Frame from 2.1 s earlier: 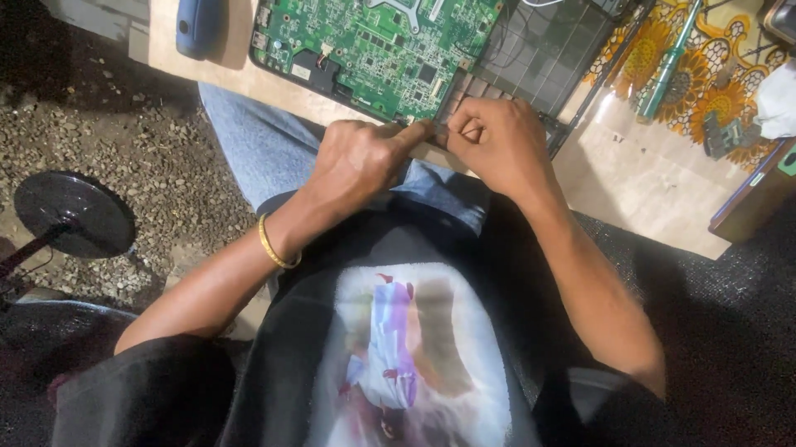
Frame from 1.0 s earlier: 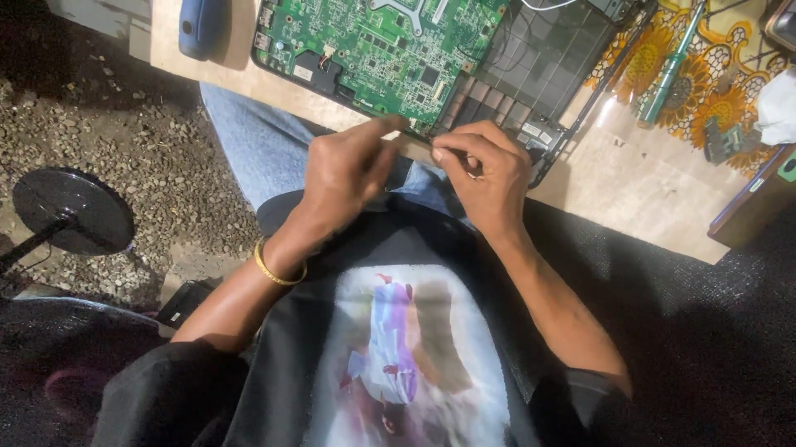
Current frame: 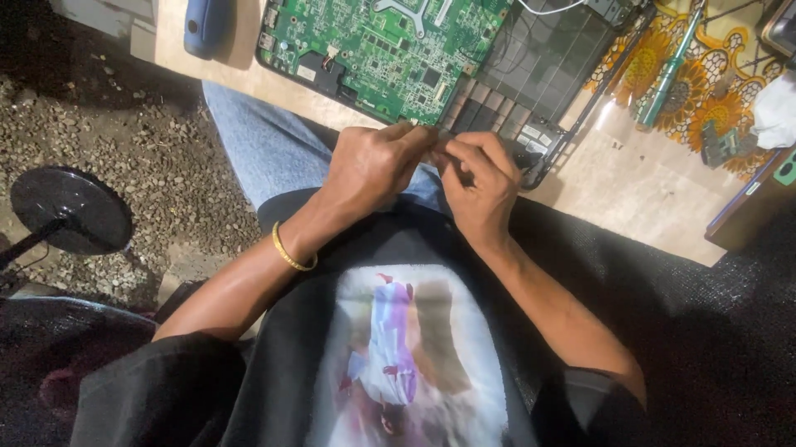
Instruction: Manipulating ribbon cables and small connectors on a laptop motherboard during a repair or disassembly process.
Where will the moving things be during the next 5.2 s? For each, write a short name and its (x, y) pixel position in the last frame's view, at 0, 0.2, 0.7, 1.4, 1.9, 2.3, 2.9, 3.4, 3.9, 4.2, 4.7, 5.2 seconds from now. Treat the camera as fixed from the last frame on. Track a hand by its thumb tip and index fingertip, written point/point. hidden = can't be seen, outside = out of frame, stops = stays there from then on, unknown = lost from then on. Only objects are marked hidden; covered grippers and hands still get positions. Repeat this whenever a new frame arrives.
left hand: (427, 141)/(426, 149) (424, 144)/(415, 154) (385, 173)/(383, 179) (414, 150)/(418, 139) (417, 147)/(429, 144) (417, 146)/(424, 136) (448, 122)/(412, 132) (430, 121)/(412, 118) (436, 128)/(417, 130) (432, 127)/(424, 124) (449, 140)/(417, 144) (448, 134)/(423, 132)
right hand: (448, 150)/(441, 149) (449, 145)/(441, 153) (435, 142)/(433, 140) (446, 152)/(440, 144) (441, 148)/(442, 145) (451, 148)/(450, 140) (451, 148)/(451, 142) (445, 148)/(449, 146) (446, 150)/(447, 146) (446, 151)/(449, 147) (454, 153)/(459, 155) (446, 152)/(451, 147)

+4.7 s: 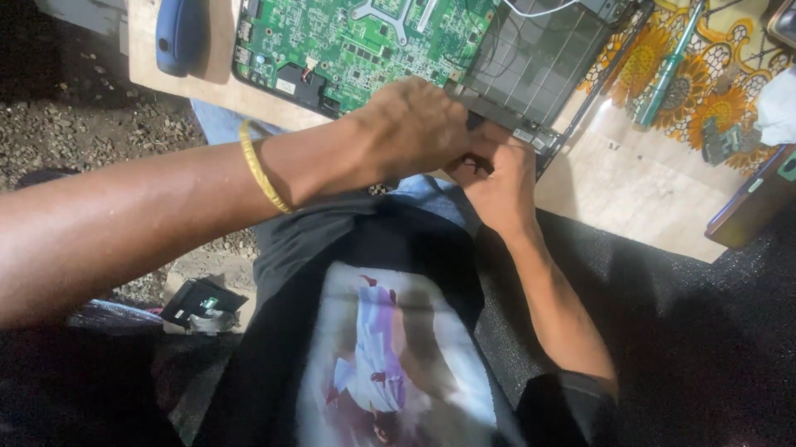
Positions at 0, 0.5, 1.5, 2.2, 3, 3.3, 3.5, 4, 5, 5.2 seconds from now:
left hand: (444, 143)/(412, 149) (443, 138)/(417, 137) (451, 158)/(424, 159) (403, 198)/(388, 202) (431, 136)/(417, 155) (458, 130)/(440, 134) (485, 145)/(439, 145) (481, 150)/(457, 145) (419, 181)/(425, 176) (418, 164)/(425, 167)
right hand: (450, 158)/(455, 160) (442, 157)/(446, 151) (454, 162)/(474, 172) (464, 168)/(453, 159) (472, 164)/(468, 163) (475, 168)/(466, 167) (467, 168)/(465, 162) (477, 158)/(481, 161) (450, 159)/(448, 154) (446, 157)/(445, 155)

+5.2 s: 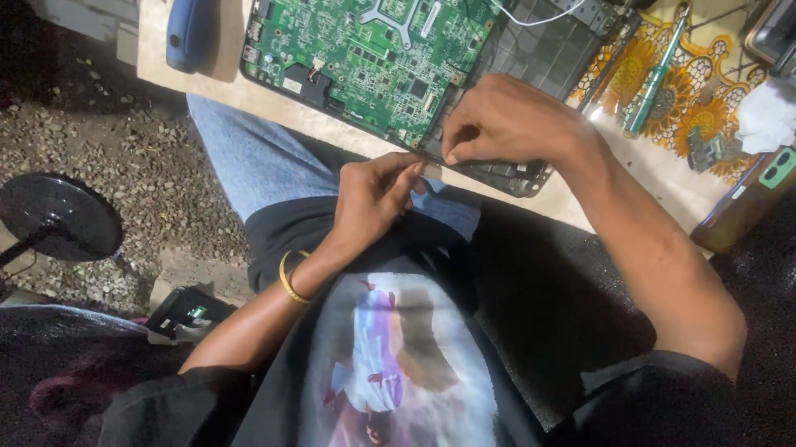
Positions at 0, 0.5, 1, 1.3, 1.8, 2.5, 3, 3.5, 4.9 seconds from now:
left hand: (420, 165)/(427, 169) (421, 166)/(427, 173) (422, 169)/(429, 170) (422, 172)/(429, 169) (422, 173)/(429, 166) (422, 173)/(430, 167) (432, 167)/(446, 154) (431, 163)/(448, 156) (427, 167)/(436, 160)
right hand: (447, 160)/(445, 158) (450, 160)/(446, 157) (451, 161)/(448, 161) (452, 160)/(450, 161) (453, 160)/(450, 161) (449, 162)/(447, 159) (458, 154)/(447, 159) (465, 155)/(460, 165) (458, 163)/(456, 161)

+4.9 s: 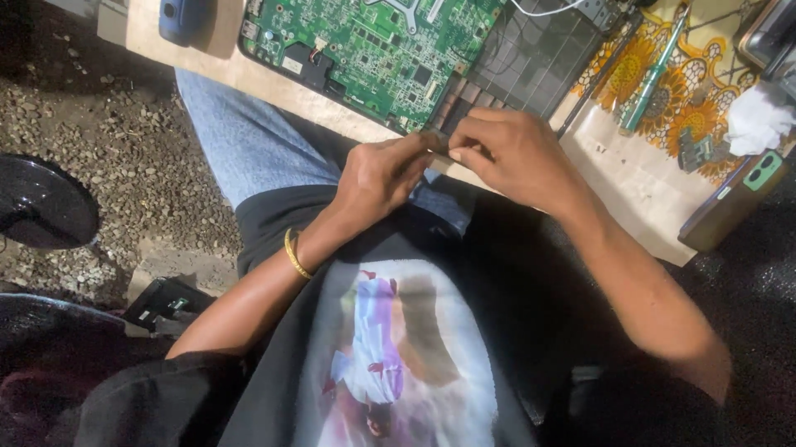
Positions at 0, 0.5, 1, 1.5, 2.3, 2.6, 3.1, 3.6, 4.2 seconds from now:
thin black cable: (444, 153) (452, 155) (464, 159) (468, 160) (453, 157) (453, 156) (458, 161) (457, 157) (449, 154)
left hand: (429, 156)/(438, 149) (428, 156)/(434, 151) (459, 128)/(457, 137) (459, 139)/(450, 143) (432, 160)/(449, 157) (434, 159)/(446, 164) (429, 156)/(443, 151) (429, 161)/(442, 160) (426, 164)/(440, 162)
right hand: (459, 153)/(458, 152) (471, 162)/(468, 162) (478, 155)/(507, 160) (474, 154)/(489, 163) (462, 152)/(461, 158) (468, 153)/(462, 154) (469, 156)/(469, 164) (473, 155)/(469, 163) (462, 150)/(458, 156)

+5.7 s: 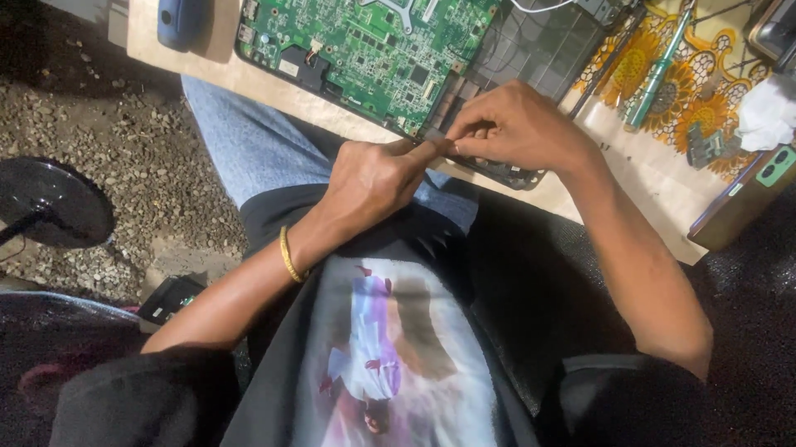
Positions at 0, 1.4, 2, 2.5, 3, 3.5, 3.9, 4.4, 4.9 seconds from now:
thin black cable: (450, 149) (450, 153) (473, 166) (488, 171) stops
left hand: (424, 152)/(446, 138) (440, 163)/(438, 155) (444, 180)/(455, 161) (458, 179)/(465, 166) (464, 172)/(469, 169) (469, 171)/(479, 165) (477, 180)/(485, 167) (475, 173)/(486, 166) (465, 178)/(485, 166)
right hand: (450, 153)/(447, 149) (459, 150)/(461, 154) (483, 183)/(487, 162) (510, 175)/(509, 172) (504, 176)/(505, 177) (504, 174)/(505, 181) (508, 172)/(506, 183) (509, 173)/(504, 186) (499, 175)/(503, 175)

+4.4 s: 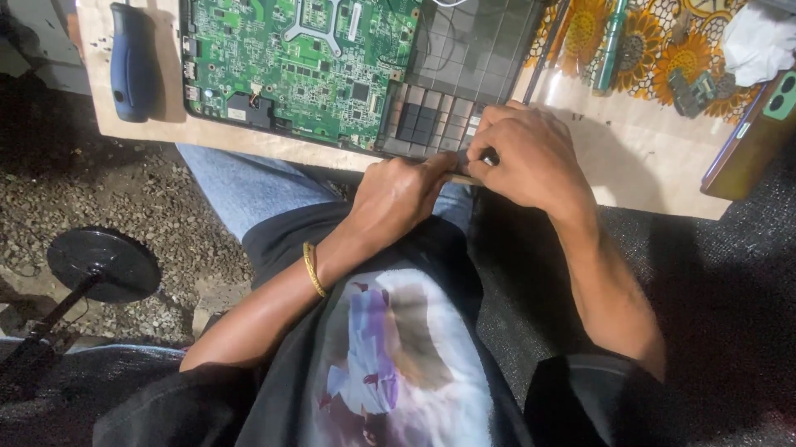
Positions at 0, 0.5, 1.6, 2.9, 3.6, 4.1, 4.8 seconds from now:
left hand: (442, 174)/(452, 165) (433, 181)/(451, 165) (456, 159)/(447, 164) (391, 191)/(389, 194) (400, 186)/(391, 192) (415, 189)/(406, 193) (458, 162)/(453, 162)
right hand: (480, 166)/(477, 180) (473, 169)/(477, 168) (467, 168)/(488, 157) (487, 166)/(481, 154) (480, 171)/(485, 136) (479, 168)/(481, 138) (488, 171)/(489, 138)

